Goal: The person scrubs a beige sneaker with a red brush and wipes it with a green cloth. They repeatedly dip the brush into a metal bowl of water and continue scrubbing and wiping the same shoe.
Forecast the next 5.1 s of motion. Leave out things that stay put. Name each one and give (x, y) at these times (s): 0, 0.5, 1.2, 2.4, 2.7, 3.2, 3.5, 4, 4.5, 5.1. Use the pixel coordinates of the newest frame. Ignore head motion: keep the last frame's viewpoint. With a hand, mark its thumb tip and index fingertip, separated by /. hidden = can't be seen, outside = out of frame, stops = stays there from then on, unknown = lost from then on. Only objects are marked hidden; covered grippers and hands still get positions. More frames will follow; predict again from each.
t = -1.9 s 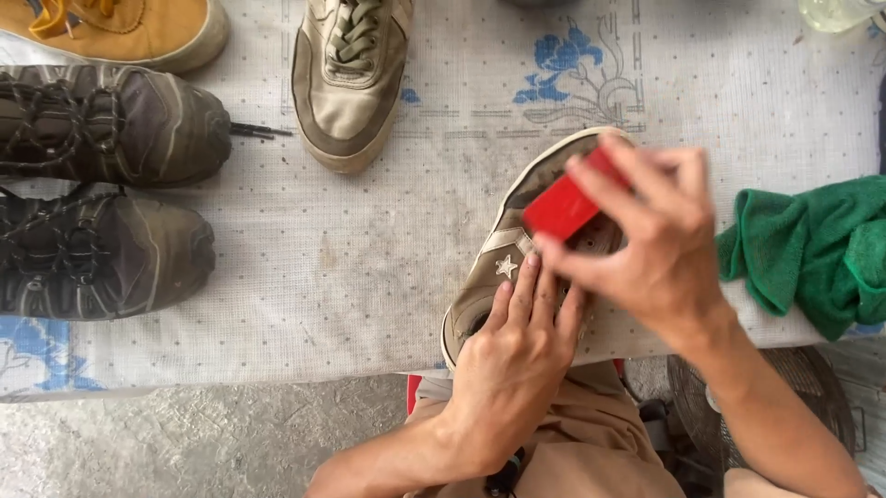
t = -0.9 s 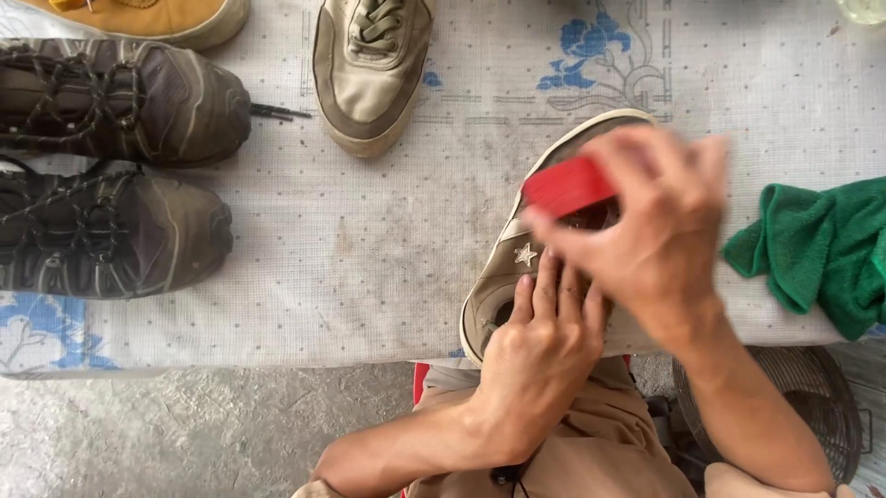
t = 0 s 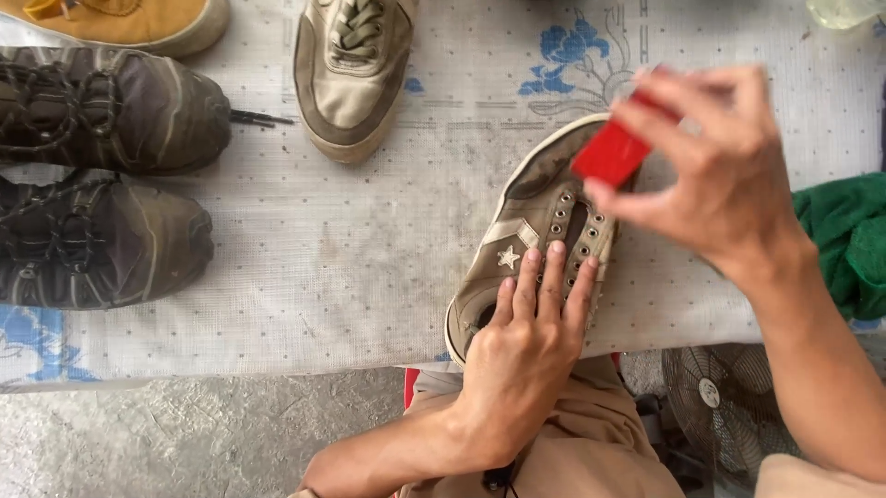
unlaced beige sneaker: (540, 230) (539, 231) (541, 231) (531, 230) (534, 230) (537, 229) (539, 228) (541, 229) (547, 228) (556, 221)
red shoe brush: (623, 136) (633, 122) (608, 206) (571, 212) (582, 205) (582, 211) (605, 198) (619, 217) (631, 198) (617, 207)
left hand: (545, 308)/(591, 261) (547, 312)/(589, 262) (552, 310)/(587, 264) (569, 308)/(571, 284) (556, 309)/(573, 279) (562, 310)/(577, 279) (553, 308)/(583, 271) (547, 307)/(583, 272) (543, 314)/(584, 272) (588, 304)/(577, 261)
right hand: (579, 188)/(613, 105) (575, 153)/(643, 92) (614, 271)/(583, 193) (562, 281)/(560, 184) (564, 268)/(567, 177) (581, 272)/(566, 181) (589, 250)/(582, 182) (630, 276)/(586, 198) (637, 264)/(610, 175) (618, 275)/(599, 187)

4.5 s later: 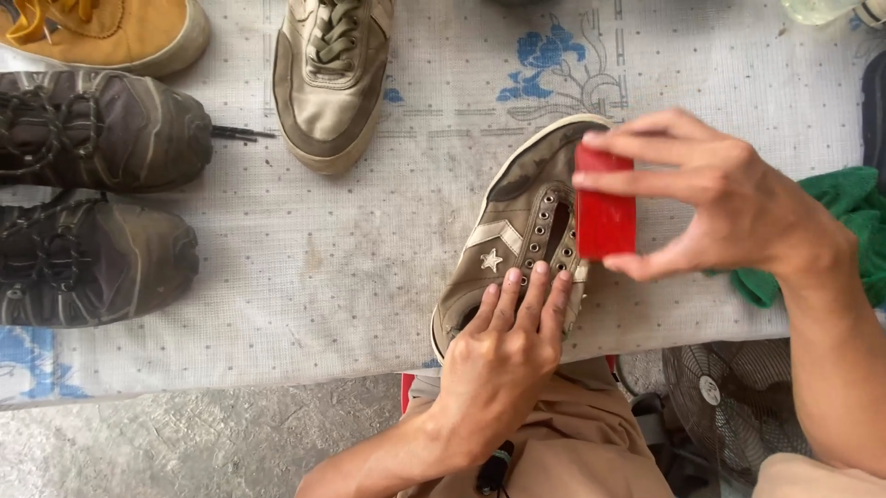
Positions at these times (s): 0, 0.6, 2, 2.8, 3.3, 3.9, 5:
unlaced beige sneaker: (526, 232) (532, 225) (539, 233) (537, 235) (538, 235) (543, 235) (568, 233)
red shoe brush: (605, 201) (592, 210) (587, 151) (580, 166) (588, 162) (636, 133) (697, 130)
left hand: (525, 318)/(564, 275) (566, 307)/(555, 264) (553, 293)/(527, 251) (547, 294)/(525, 248) (548, 294)/(525, 251) (550, 296)/(527, 251) (601, 268)/(540, 277)
right hand: (616, 265)/(582, 179) (596, 277)/(572, 191) (532, 190)/(591, 115) (536, 210)/(583, 132) (549, 212)/(588, 127) (615, 206)/(622, 112) (686, 219)/(700, 85)

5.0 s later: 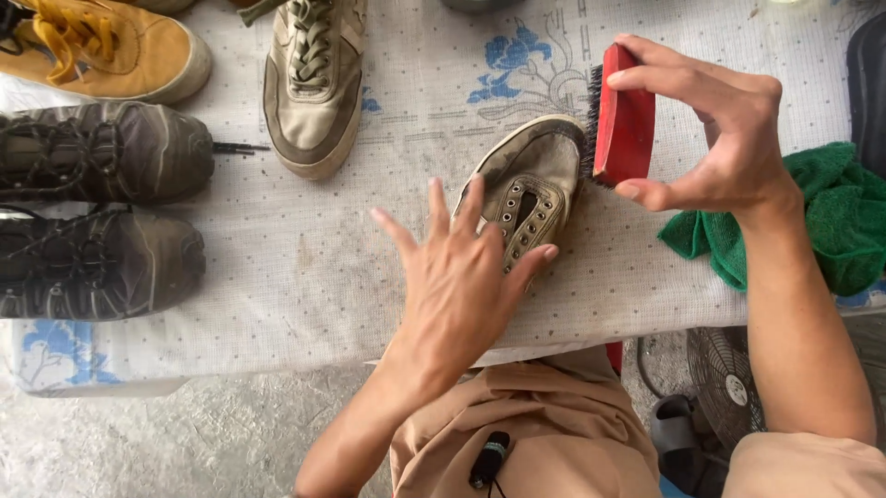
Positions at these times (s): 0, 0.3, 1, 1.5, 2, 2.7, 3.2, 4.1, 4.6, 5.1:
unlaced beige sneaker: (521, 221) (521, 230) (510, 234) (503, 237) (500, 235) (502, 236) (501, 239) (505, 228) stops
red shoe brush: (620, 116) (616, 118) (556, 136) (565, 127) (564, 127) (566, 119) (564, 132) (705, 52) (668, 44) (642, 61)
left hand: (549, 252)/(500, 264) (508, 227)/(480, 259) (497, 231)/(483, 263) (503, 232)/(469, 261) (504, 236)/(489, 166) (501, 235)/(489, 167) (502, 236)/(488, 166) (541, 341)/(527, 247) (466, 321)/(514, 249) (464, 311)/(520, 251)
right hand: (618, 200)/(622, 75) (592, 193)/(605, 88) (535, 196)/(546, 118) (547, 193)/(560, 102) (546, 194)/(562, 103) (541, 184)/(563, 91) (531, 186)/(562, 101) (791, 39)/(720, 22) (710, 61)/(698, 43) (699, 250)/(769, 148)

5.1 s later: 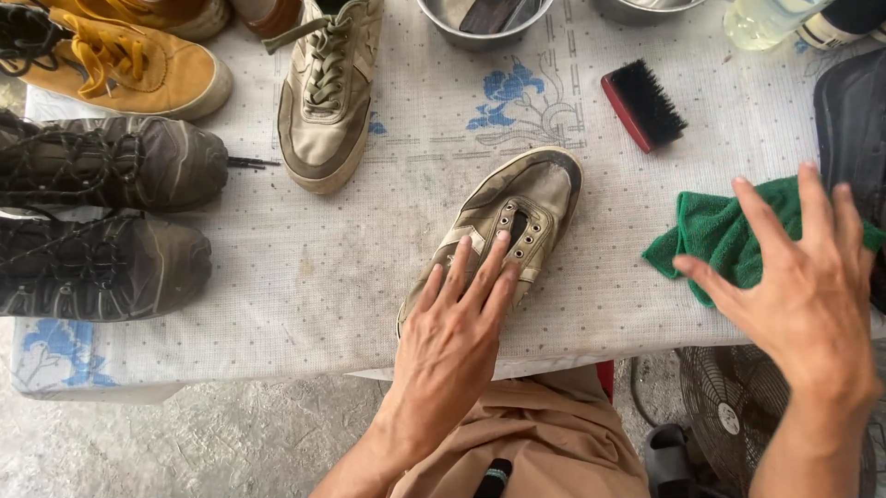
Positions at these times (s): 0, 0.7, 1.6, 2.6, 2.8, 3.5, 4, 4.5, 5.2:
unlaced beige sneaker: (496, 243) (488, 243) (477, 254) (488, 252) (491, 249) (495, 252) (503, 255) stops
green cloth: (741, 235) (589, 175) (541, 187) (575, 189) (606, 175) (592, 164) (641, 172) (630, 192) (626, 180)
left hand: (458, 319)/(512, 263) (519, 300)/(522, 250) (522, 300)/(503, 245) (512, 292)/(499, 246) (513, 293)/(499, 245) (517, 296)/(506, 248) (518, 288)/(512, 246) stops
right hand: (679, 267)/(741, 176) (587, 147)/(585, 112) (519, 235)/(488, 194) (566, 218)/(546, 204) (608, 185)/(591, 160) (574, 191)/(557, 178) (616, 190)/(612, 178) (645, 203)/(618, 186) (604, 201)/(577, 195)

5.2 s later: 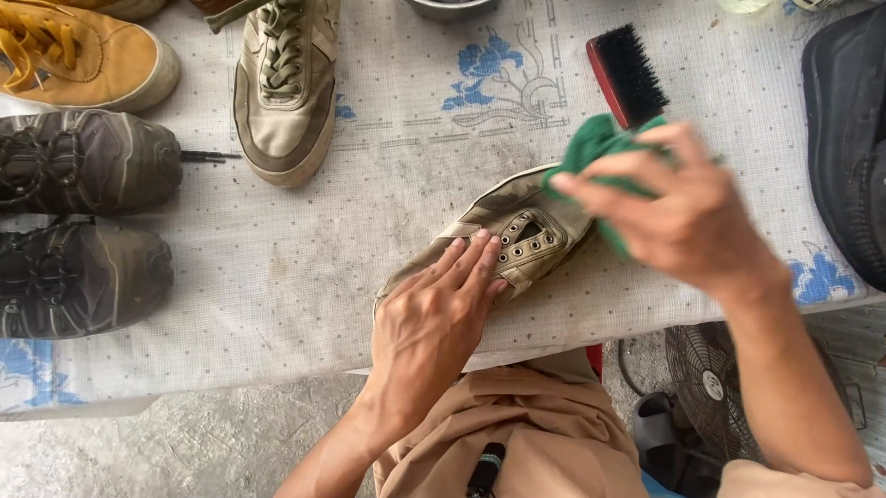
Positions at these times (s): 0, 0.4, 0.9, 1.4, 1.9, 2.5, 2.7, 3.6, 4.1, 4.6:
unlaced beige sneaker: (490, 249) (489, 246) (488, 246) (490, 246) (492, 253) (493, 253) (493, 259) (489, 247) (475, 185) (450, 190)
red shoe brush: (626, 77) (626, 77) (626, 77) (626, 77) (626, 77) (626, 77) (626, 77) outside outside outside
green cloth: (612, 163) (641, 161) (642, 150) (619, 178) (619, 190) (807, 135) (834, 122) stops
left hand: (499, 282)/(496, 240) (497, 280)/(496, 237) (495, 278)/(495, 237) (497, 281)/(496, 237) (495, 281)/(499, 238) (475, 281)/(489, 259) (524, 350)/(530, 313) (413, 243)/(443, 221) (417, 196)/(436, 185) (411, 193)/(421, 166)
right hand: (588, 184)/(560, 180) (636, 152)/(583, 162) (622, 161)/(595, 157) (620, 189)/(588, 170) (622, 194)/(583, 190) (741, 173)/(785, 137) (663, 147)/(734, 78) outside unknown

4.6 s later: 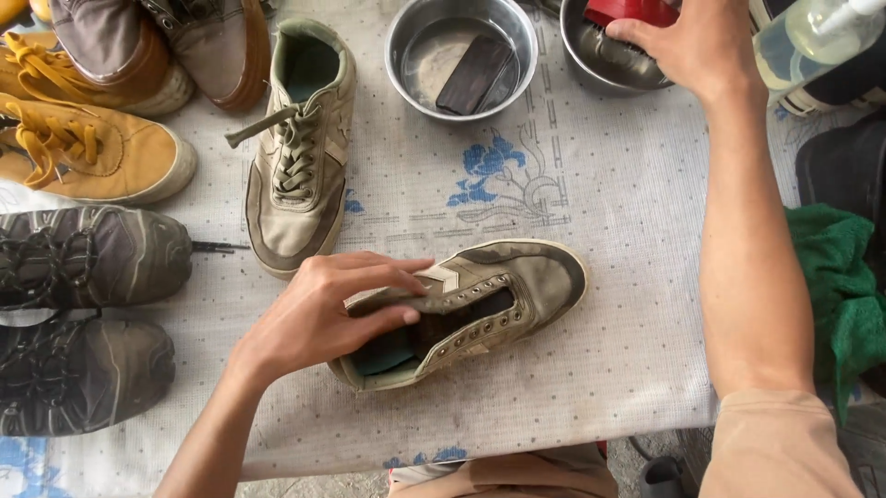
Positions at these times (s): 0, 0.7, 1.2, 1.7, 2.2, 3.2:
unlaced beige sneaker: (457, 315) (462, 298) stops
red shoe brush: (630, 14) (630, 13) (648, 14) (666, 14) (679, 17) (681, 26)
left hand: (418, 320)/(429, 289) (369, 289)/(435, 252) (390, 309)/(437, 277) (392, 314)/(432, 281) (411, 301)/(434, 268) (412, 303)/(438, 270)

